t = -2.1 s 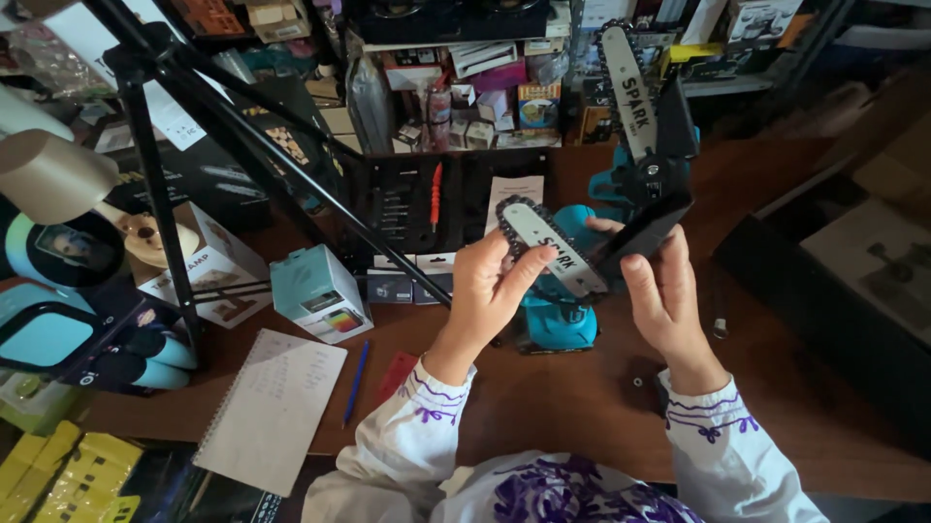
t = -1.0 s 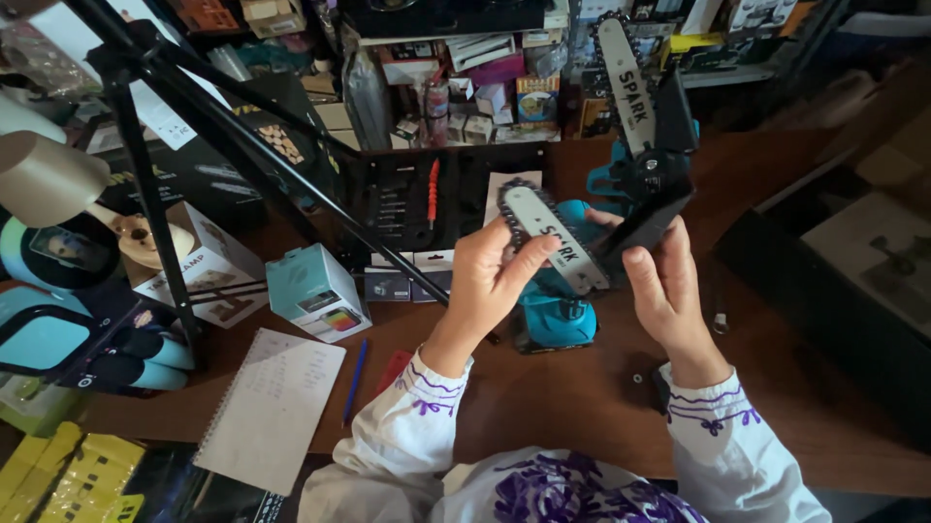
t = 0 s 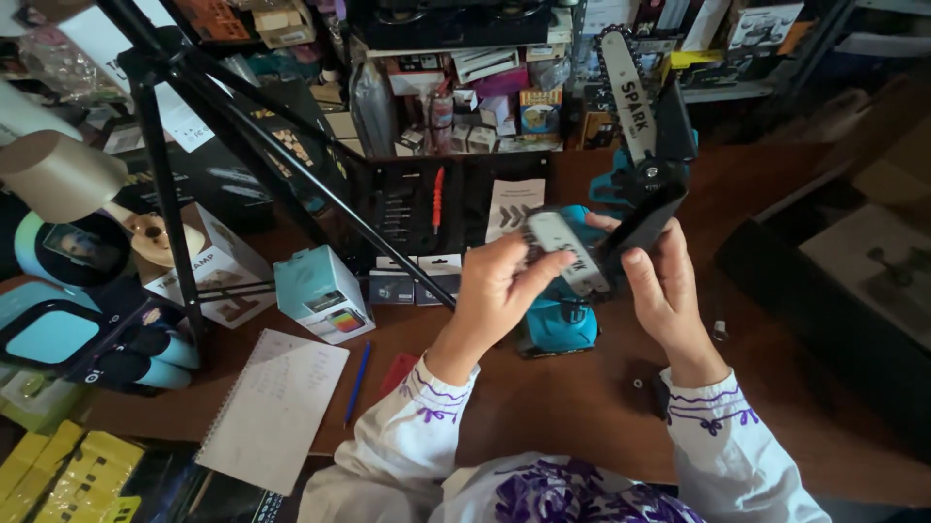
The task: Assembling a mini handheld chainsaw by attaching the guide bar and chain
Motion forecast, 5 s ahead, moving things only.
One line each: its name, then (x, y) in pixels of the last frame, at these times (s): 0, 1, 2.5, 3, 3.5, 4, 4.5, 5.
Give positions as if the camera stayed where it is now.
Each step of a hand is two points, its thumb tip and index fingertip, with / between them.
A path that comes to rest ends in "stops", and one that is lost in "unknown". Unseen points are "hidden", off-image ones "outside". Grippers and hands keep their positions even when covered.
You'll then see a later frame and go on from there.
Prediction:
SPARK guide bar with chain: (566, 253) (564, 255) (562, 369) (615, 367) (650, 368) (630, 370) (629, 362) (629, 362)
left hand: (562, 256)/(541, 264) (566, 258)/(555, 256) (567, 384)/(553, 380) (618, 377)/(585, 363) (619, 389)/(619, 362) (604, 413)/(608, 390) (565, 378)/(571, 360) (476, 305)/(478, 290)
right hand: (629, 250)/(624, 240) (629, 255)/(626, 250) (623, 285)/(636, 218) (613, 390)/(624, 384) (650, 381)/(651, 375) (636, 378)/(651, 353) (652, 362)/(663, 349) (781, 367)/(796, 355)

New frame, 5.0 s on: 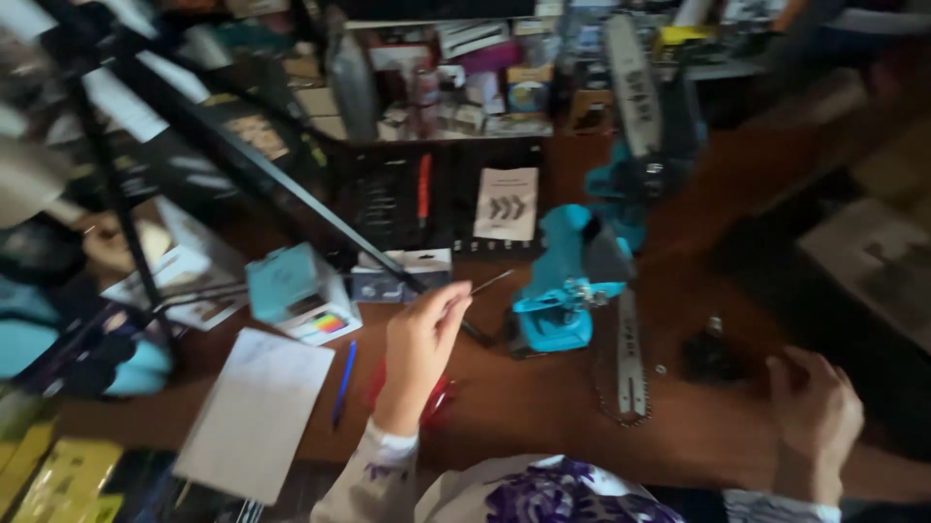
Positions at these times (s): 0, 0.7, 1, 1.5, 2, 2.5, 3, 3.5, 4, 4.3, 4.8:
small thin metal screwdriver: (492, 280) (497, 286) (500, 289) (508, 297) (502, 274) (507, 274) (514, 278) (520, 282) (535, 279) (530, 276) (533, 270)
left hand: (470, 306)/(471, 290) (506, 282)/(496, 280) (486, 277)/(488, 259) (512, 298)/(521, 288) (509, 282)/(507, 247) (520, 288)/(516, 245) (529, 290)/(528, 255) (529, 292)/(540, 266) (547, 286)/(553, 270) (555, 281)/(547, 270) (572, 276)/(549, 268)
right hand: (775, 360)/(790, 348) (721, 355)/(735, 337) (690, 351)/(705, 326) (600, 289)/(633, 236) (607, 281)/(615, 261) stops

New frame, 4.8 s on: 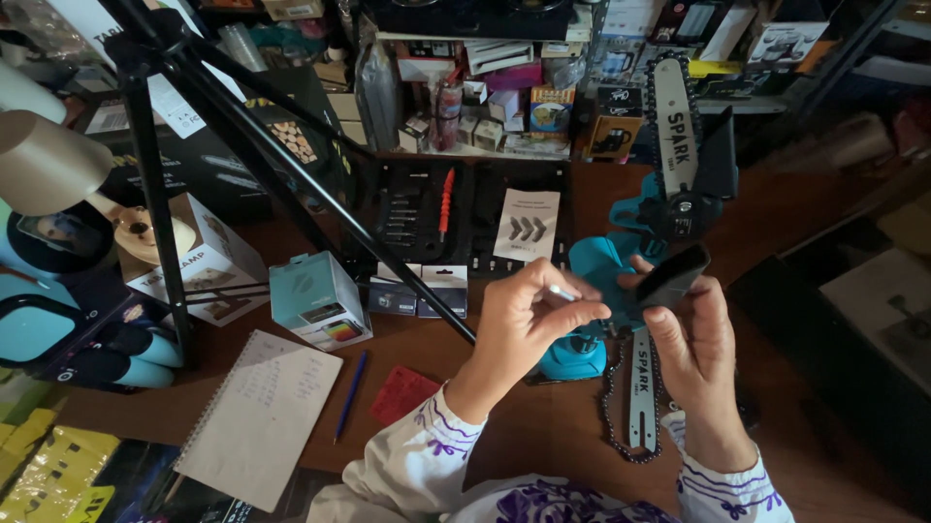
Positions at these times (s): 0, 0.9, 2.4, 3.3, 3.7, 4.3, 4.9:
left hand: (609, 308)/(586, 298) (589, 308)/(597, 297) (591, 305)/(574, 299) (575, 305)/(585, 296) (580, 303)/(589, 292) (585, 299)/(583, 281) (585, 297)/(601, 290)

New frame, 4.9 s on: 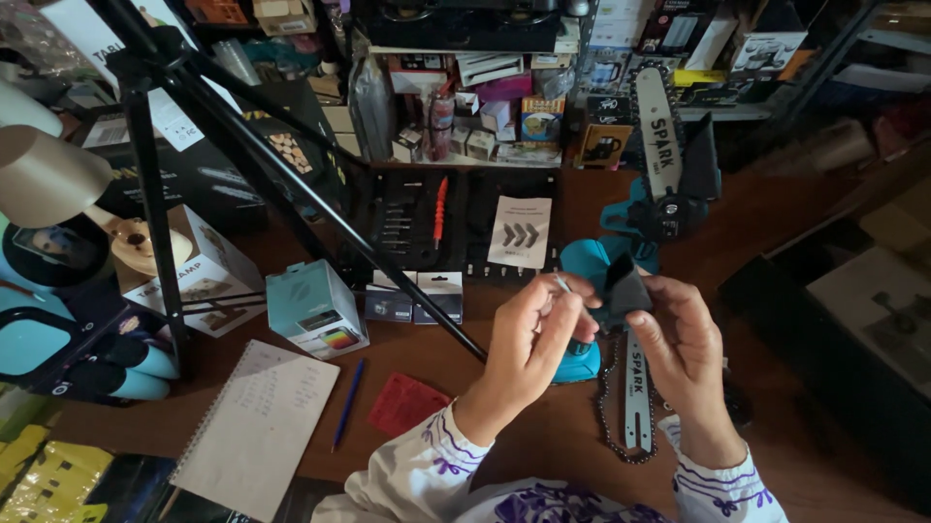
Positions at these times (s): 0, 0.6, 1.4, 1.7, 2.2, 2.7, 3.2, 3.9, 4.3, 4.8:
teal mini chainsaw body with black guard: (594, 307) (592, 309) (585, 326) stops
small thin metal screwdriver: (575, 296) (569, 299) (577, 301) (582, 303) (587, 309) (586, 314) (587, 315) (585, 315) hidden hidden
left hand: (575, 300)/(591, 293) (569, 296)/(562, 270) (578, 303)/(581, 263) (579, 301)/(589, 265) (583, 302)/(590, 286) (588, 306)/(579, 294) (579, 301)/(589, 297) (583, 307)/(585, 295) (585, 305)/(575, 297) (581, 303)/(574, 295)
right hand: (634, 315)/(644, 283) (632, 317)/(641, 284) (622, 327)/(677, 274) (608, 290)/(612, 254) (596, 284)/(571, 279) (580, 294)/(580, 289) (587, 298)/(559, 288) (584, 298)/(558, 281) (572, 311)/(597, 295) (572, 299)/(596, 295)

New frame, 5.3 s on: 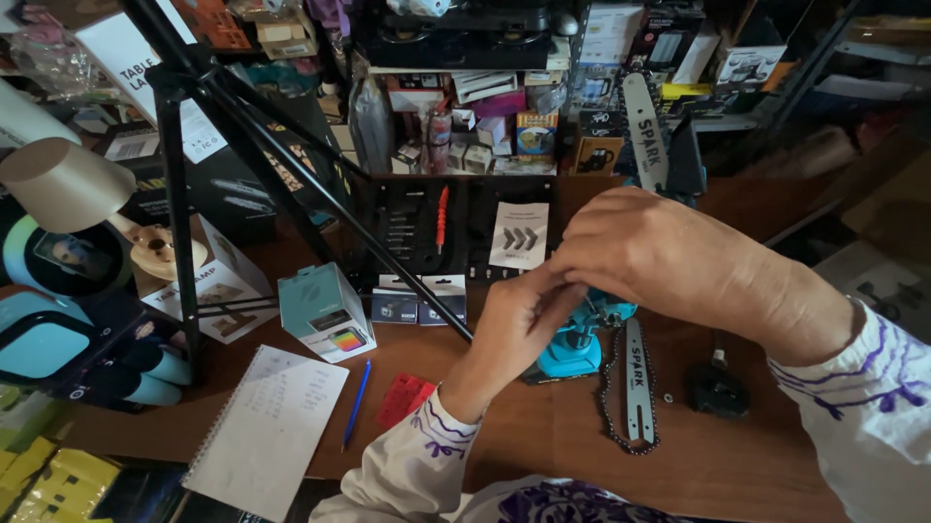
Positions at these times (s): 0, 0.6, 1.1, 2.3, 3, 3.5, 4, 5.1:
left hand: (581, 291)/(586, 281) (582, 293)/(579, 283) (581, 293)/(577, 282) (590, 297)/(578, 284) (589, 294)/(579, 285) (593, 298)/(580, 286) (586, 293)/(580, 290) (582, 295)/(579, 300)
right hand: (567, 275)/(553, 277) (565, 286)/(595, 272) (562, 290)/(582, 268) (568, 286)/(595, 274) (574, 281)/(604, 267) (570, 284)/(599, 271) stops

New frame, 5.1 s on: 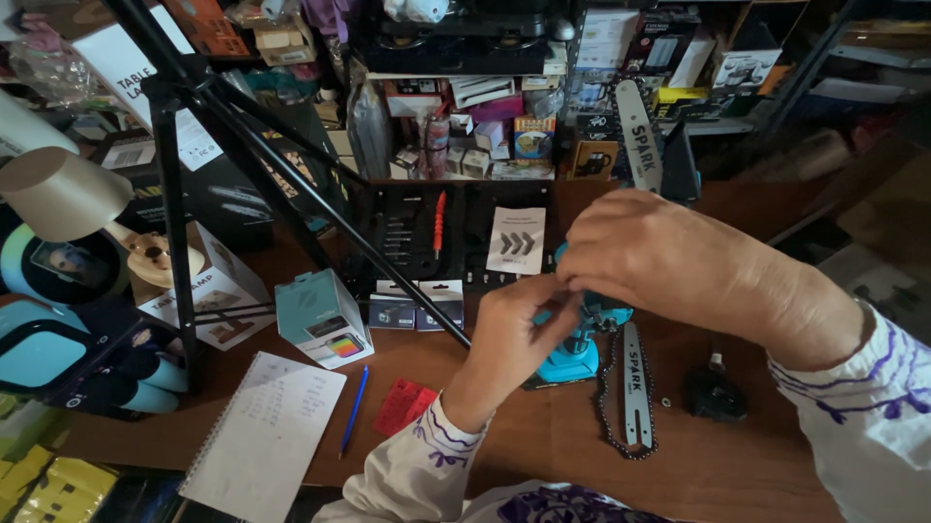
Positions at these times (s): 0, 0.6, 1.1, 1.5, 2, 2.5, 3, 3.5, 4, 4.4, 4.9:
SPARK guide bar with chain: (633, 385) (633, 385) (633, 385) (633, 385) (633, 385) (641, 383) (642, 386) (687, 401) (688, 353) (568, 332) (587, 294)
small thin metal screwdriver: hidden hidden hidden (547, 282) (544, 301) (540, 321) (537, 341) (537, 341) (537, 341) hidden hidden
left hand: (579, 300)/(576, 305) (575, 302)/(572, 309) (580, 295)/(572, 294) (534, 279)/(542, 268) (503, 319)/(501, 296) (527, 321)/(532, 314) (517, 305)/(519, 277) (542, 339)/(537, 319) (641, 400)/(639, 363) (560, 351)/(546, 359) (576, 314)/(566, 303)
right hand: (579, 277)/(592, 282) (576, 281)/(562, 286) (569, 282)/(594, 281) (621, 313)/(603, 253) (659, 407)/(664, 395) (624, 417)/(656, 410) (646, 425)/(667, 407) (709, 443)/(711, 425) (674, 396)/(685, 376) (635, 355)/(654, 304) (684, 272)/(727, 231)

